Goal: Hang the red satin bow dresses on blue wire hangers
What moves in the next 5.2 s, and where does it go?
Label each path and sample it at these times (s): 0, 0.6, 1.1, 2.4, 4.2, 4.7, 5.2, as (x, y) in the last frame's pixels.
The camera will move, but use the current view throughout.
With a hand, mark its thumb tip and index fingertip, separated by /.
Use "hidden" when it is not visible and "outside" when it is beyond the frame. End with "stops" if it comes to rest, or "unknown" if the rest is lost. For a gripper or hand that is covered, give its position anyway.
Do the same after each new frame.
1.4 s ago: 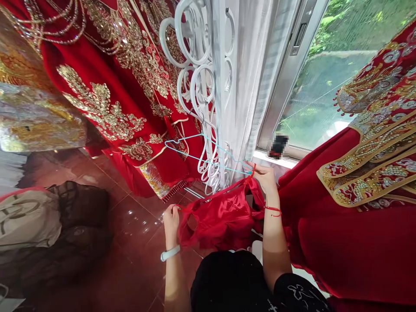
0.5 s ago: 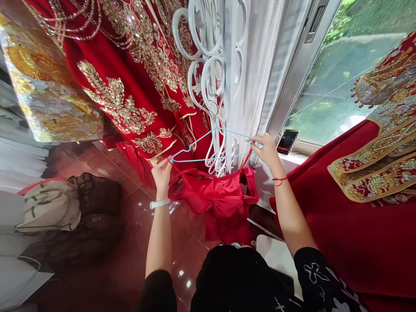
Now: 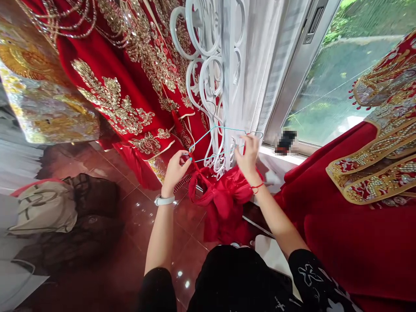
red satin bow dress: (224, 199) (225, 198) (216, 193) (222, 194) (221, 186) (220, 185) (223, 186)
left hand: (189, 158)/(188, 153) (188, 195)/(186, 194) (169, 164)/(169, 158) (190, 155)/(191, 155) (181, 175)/(174, 167) (192, 156)/(191, 150) (196, 155)/(193, 146)
right hand: (235, 147)/(231, 137) (192, 163)/(191, 166) (193, 166)/(192, 168) (258, 178)/(260, 179) (183, 160)/(183, 160) unknown

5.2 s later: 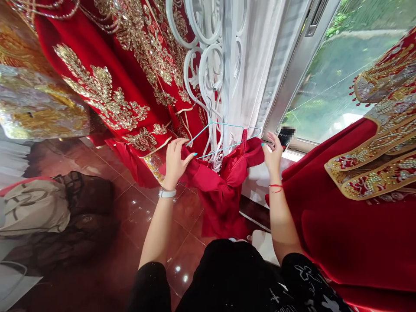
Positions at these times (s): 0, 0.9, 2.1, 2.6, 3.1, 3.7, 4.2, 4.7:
red satin bow dress: (222, 184) (228, 182) (221, 186) (217, 189) (218, 188) (217, 189) (219, 196) (218, 201)
blue wire hanger: (218, 139) (213, 140) (211, 140) (211, 138) (212, 139) (212, 142) (208, 140) (208, 140)
left hand: (194, 152)/(191, 143) (248, 147)/(243, 152) (197, 159)/(191, 151) (183, 150)/(177, 140) (181, 151)/(178, 141) (171, 150)/(171, 143) (170, 171)/(175, 167) (178, 184)/(183, 184)
right hand: (257, 146)/(259, 135) (266, 132)/(263, 133) (260, 156)/(263, 147) (246, 141)/(241, 133) (245, 142)/(242, 134) (251, 137)/(246, 132) (259, 155)/(255, 157) (260, 158)/(260, 165)

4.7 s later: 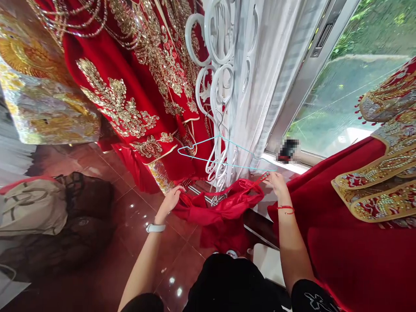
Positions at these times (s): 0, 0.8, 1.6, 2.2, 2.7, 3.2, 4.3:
red satin bow dress: (221, 212) (227, 215) (221, 215) (231, 215) (219, 218) (221, 213) (221, 203)
blue wire hanger: (220, 154) (217, 150) (205, 154) (208, 154) (209, 154) (216, 156) (220, 151)
left hand: (180, 192)/(185, 193) (188, 222)/(187, 223) (194, 224)/(195, 213) (204, 228)/(207, 229) (175, 213)/(174, 220) (172, 191)/(174, 185) (193, 161)/(195, 162)
right hand: (265, 170)/(264, 177) (247, 164)/(246, 162) (238, 162)/(242, 169) (237, 162)/(240, 170) (246, 160)/(240, 156) (256, 154)/(251, 156) (256, 151)/(250, 150)

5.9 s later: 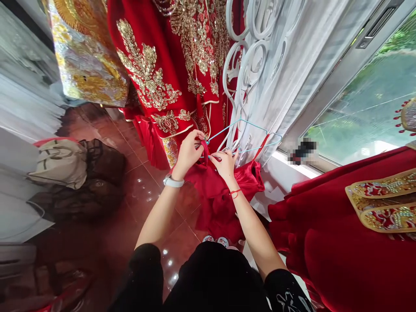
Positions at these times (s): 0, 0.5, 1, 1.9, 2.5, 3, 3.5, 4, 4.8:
red satin bow dress: (220, 189) (219, 191) (226, 189) (235, 190) (231, 187) (231, 187) (229, 182) (230, 184) (237, 179)
left hand: (202, 146)/(204, 140) (207, 150)/(207, 143) (207, 141)/(208, 141) (209, 143)/(209, 144) (208, 142)/(209, 141) (198, 159)/(193, 152) (196, 145)/(193, 144) (205, 144)/(205, 134) (262, 155)/(260, 155)
right hand: (209, 156)/(208, 158) (229, 158)/(226, 151) (269, 182)/(270, 182) (289, 144)/(318, 119) (259, 147)/(257, 133) (203, 145)/(201, 144) (204, 147)/(200, 147) (251, 151)/(248, 144) (294, 153)/(290, 152)

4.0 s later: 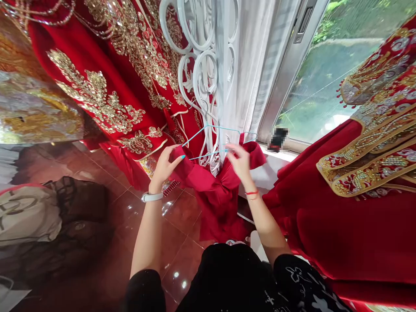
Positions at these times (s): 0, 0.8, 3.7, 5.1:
red satin bow dress: (218, 189) (225, 182) (216, 186) (214, 190)
left hand: (183, 156)/(181, 147) (242, 153)/(240, 154) (185, 149)/(173, 139) (174, 152)/(173, 147)
right hand: (229, 153)/(225, 146) (268, 145)/(265, 144) unknown

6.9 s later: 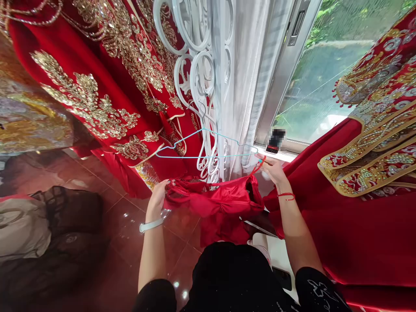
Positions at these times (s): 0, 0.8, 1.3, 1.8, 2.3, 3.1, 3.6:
red satin bow dress: (218, 204) (218, 202) (216, 204) (217, 204) (216, 210) (219, 210) (223, 212)
blue wire hanger: (207, 145) (193, 146) (198, 146) (198, 145) (175, 140) stops
left hand: (172, 181)/(173, 182) (179, 188)/(174, 187) (175, 189)/(169, 190) (177, 192)/(167, 191) (183, 194)/(177, 189) (205, 196)/(203, 193) (207, 195)/(204, 191)
right hand: (257, 162)/(256, 158) (230, 155)/(229, 153) (231, 156)/(233, 159) (232, 150)/(231, 153) (201, 206)/(195, 199) (203, 189)/(195, 183) (209, 192)/(198, 179)

